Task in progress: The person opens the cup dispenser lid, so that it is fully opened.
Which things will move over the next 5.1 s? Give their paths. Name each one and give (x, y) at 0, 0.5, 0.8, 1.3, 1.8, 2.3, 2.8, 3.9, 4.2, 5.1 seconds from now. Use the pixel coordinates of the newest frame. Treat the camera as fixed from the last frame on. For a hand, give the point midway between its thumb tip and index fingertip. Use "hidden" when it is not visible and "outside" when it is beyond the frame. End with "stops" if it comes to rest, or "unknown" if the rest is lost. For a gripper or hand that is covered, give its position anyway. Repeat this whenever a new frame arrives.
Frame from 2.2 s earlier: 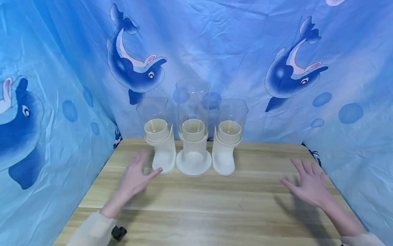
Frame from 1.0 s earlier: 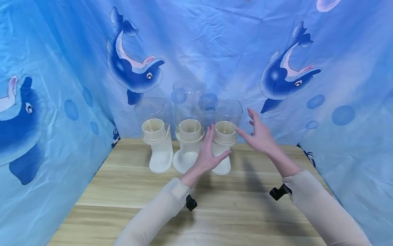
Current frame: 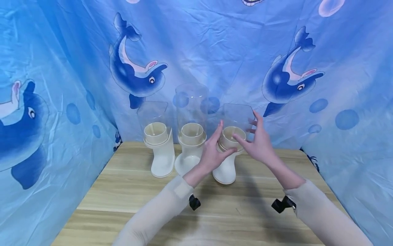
white cup dispenser with narrow base: (229, 154) (233, 165) (234, 172) (233, 180) (234, 180) (233, 182) (233, 182) (233, 184) stops
clear flat-backed dispenser cover: (237, 123) (241, 133) (241, 138) (241, 146) (241, 148) (241, 149) stops
left hand: (226, 135) (229, 147) (228, 153) (227, 162) (226, 165) (219, 160) (221, 158) (220, 160) (222, 163) (224, 168)
right hand: (241, 122) (247, 132) (248, 139) (248, 149) (247, 152) (247, 153) (248, 154) (254, 151) (254, 152) (255, 155)

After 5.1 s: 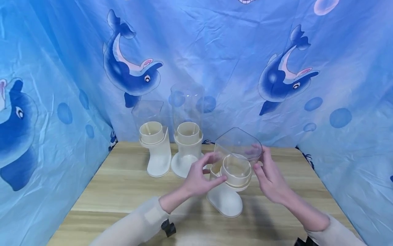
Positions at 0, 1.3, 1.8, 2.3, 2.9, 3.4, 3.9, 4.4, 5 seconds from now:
clear flat-backed dispenser cover: (237, 151) (237, 154) (237, 152) (237, 152) (235, 155) (236, 155) (235, 154) (235, 151) (277, 137)
left hand: (220, 167) (221, 168) (224, 167) (223, 170) (223, 172) (223, 177) (222, 176) (222, 175) (226, 169)
right hand: (251, 154) (252, 152) (244, 154) (239, 147) (216, 149) (220, 153) (218, 150) (218, 144) (262, 118)

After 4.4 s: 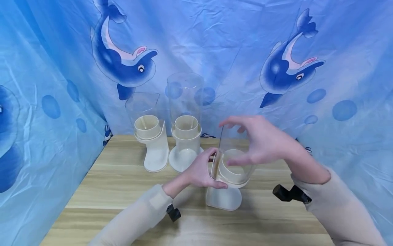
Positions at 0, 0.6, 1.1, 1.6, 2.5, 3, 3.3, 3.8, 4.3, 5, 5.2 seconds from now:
white cup dispenser with narrow base: (228, 179) (231, 181) (232, 182) (230, 183) (227, 185) (227, 185) (227, 185) (226, 184) (227, 184) (232, 171) (233, 162)
clear flat-backed dispenser cover: (238, 150) (289, 138) (288, 145) (279, 154) (270, 161) stops
left hand: (223, 173) (226, 166) (238, 165) (237, 164) (233, 166) (232, 166) (231, 165) (230, 165) (229, 166) (236, 150) (237, 140)
right hand: (220, 143) (268, 114) (286, 118) (277, 131) (270, 139) (271, 139) (270, 140) (277, 145) stops

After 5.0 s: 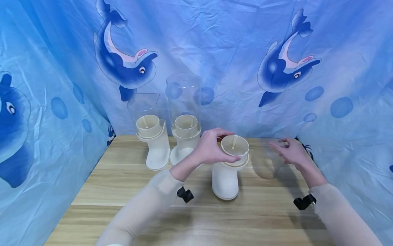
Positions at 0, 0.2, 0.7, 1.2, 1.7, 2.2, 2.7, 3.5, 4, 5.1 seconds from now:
white cup dispenser with narrow base: (230, 166) (231, 158) (226, 143) stops
round-base cup dispenser with clear tube cover: (185, 128) (185, 128) (185, 128) (185, 128) (185, 128) (185, 128) (185, 128) (185, 128) (186, 129) (190, 135)
left hand: (234, 147) (235, 138) (230, 124) (228, 122) (231, 121) (199, 105) (179, 108) (179, 118) stops
right hand: (273, 142) (273, 142) (273, 142) (273, 143) (273, 143) (273, 143) (274, 144) (236, 91) (192, 97) (195, 103)

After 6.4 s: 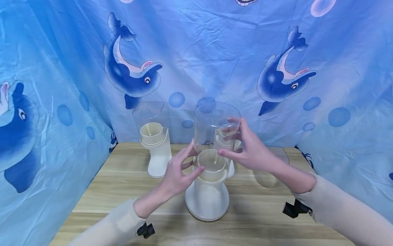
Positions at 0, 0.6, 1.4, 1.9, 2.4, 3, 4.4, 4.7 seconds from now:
right hand: (219, 136) (220, 141) (221, 144) (222, 144) (222, 144) (224, 146) stops

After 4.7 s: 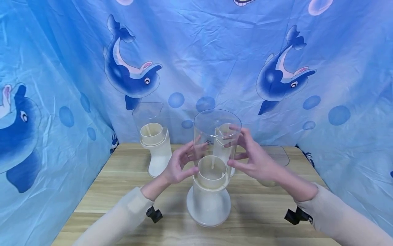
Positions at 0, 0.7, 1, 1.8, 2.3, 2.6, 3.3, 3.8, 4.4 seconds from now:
left hand: (197, 153) (193, 152) (197, 154) (196, 150) (193, 151) (196, 151) (196, 153) (199, 157) (205, 167)
right hand: (225, 145) (224, 144) (222, 143) (224, 147) (221, 143) (224, 148) (220, 144) (217, 143) (215, 136)

